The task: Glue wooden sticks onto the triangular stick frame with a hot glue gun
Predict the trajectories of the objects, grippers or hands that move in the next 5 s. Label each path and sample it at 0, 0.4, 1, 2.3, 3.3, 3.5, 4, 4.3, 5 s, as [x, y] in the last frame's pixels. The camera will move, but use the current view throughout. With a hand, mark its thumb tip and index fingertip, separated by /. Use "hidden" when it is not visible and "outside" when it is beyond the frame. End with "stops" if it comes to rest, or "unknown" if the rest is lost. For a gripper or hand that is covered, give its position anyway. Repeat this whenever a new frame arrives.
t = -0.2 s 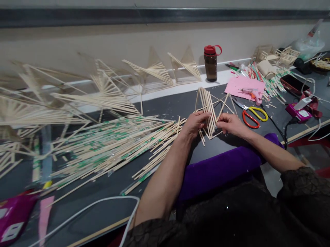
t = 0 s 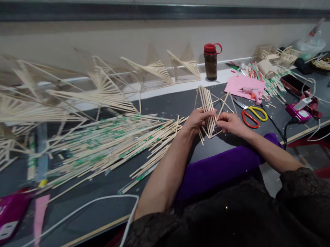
pink hot glue gun: [253, 92] [253, 92] [253, 92] [256, 92] [255, 103] [247, 117] [245, 123] [243, 124] [229, 142]
right hand: [216, 123]/[218, 125] [218, 119]/[220, 123] [221, 122]/[223, 124] [254, 95]/[260, 95] [253, 118]/[251, 109] [247, 130]/[246, 125] [245, 136]/[243, 130] [244, 136]/[242, 129] [237, 147]/[232, 135]

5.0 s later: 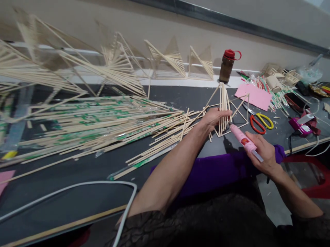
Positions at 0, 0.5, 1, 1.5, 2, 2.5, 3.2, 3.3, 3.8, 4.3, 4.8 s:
pink hot glue gun: [243, 139] [239, 140] [237, 140] [234, 141] [236, 142] [264, 137] [265, 106] stops
right hand: [247, 148]/[245, 134] [246, 147]/[241, 134] [245, 146]/[239, 136] [244, 146]/[237, 138] [244, 148]/[238, 138] [260, 143]/[264, 132] [262, 104]/[263, 107] unknown

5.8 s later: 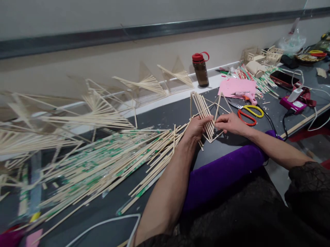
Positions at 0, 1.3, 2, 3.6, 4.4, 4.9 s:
pink hot glue gun: [247, 95] [247, 95] [247, 95] [251, 86] [244, 122] [241, 124]
right hand: [216, 125]/[217, 128] [216, 124]/[218, 129] [215, 127]/[218, 130] [255, 90]/[256, 95] [247, 131]/[244, 127] [244, 132]/[241, 134]

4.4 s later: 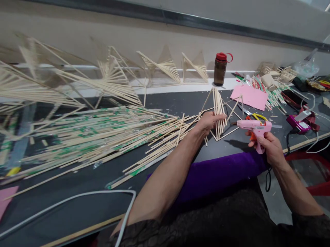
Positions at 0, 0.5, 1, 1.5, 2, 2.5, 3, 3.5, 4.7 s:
pink hot glue gun: [256, 128] [253, 129] [251, 128] [250, 129] [250, 129] [251, 130] [250, 130] [249, 129] [261, 103]
right hand: [255, 137]/[252, 134] [252, 138]/[247, 139] [250, 139]/[247, 141] [250, 140]/[248, 140] [249, 140]/[247, 140] [249, 140]/[247, 141] [249, 140]/[246, 140] [248, 139]/[245, 140] [258, 100]/[260, 107]

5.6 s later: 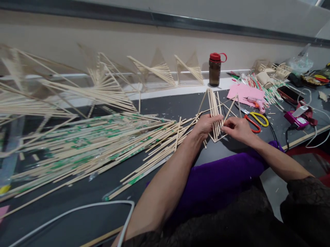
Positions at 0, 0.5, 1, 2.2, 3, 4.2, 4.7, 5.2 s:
left hand: [225, 117]/[222, 120] [225, 117]/[222, 120] [226, 117]/[221, 119] [225, 116]/[221, 119] [225, 117]/[218, 120] [221, 118]/[214, 121] stops
right hand: [222, 128]/[224, 129] [223, 126]/[224, 129] [224, 126]/[224, 129] [223, 125]/[225, 130] [237, 83]/[236, 89] [209, 94]/[214, 100] stops

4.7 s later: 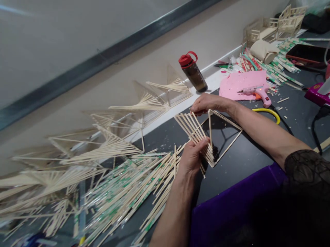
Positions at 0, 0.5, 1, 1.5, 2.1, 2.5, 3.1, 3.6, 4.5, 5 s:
left hand: [212, 140]/[208, 141] [212, 140]/[208, 141] [212, 140]/[208, 140] [211, 142]/[207, 142] [208, 148]/[205, 146] [207, 148]/[205, 147] [207, 148]/[205, 147] [209, 149]/[206, 148] [208, 137]/[205, 138] [207, 134]/[205, 136]
right hand: [191, 111]/[198, 117] [189, 112]/[197, 117] [190, 111]/[196, 116] [192, 109]/[198, 115] [198, 112]/[204, 117] [200, 115]/[202, 118] [198, 115]/[202, 118] stops

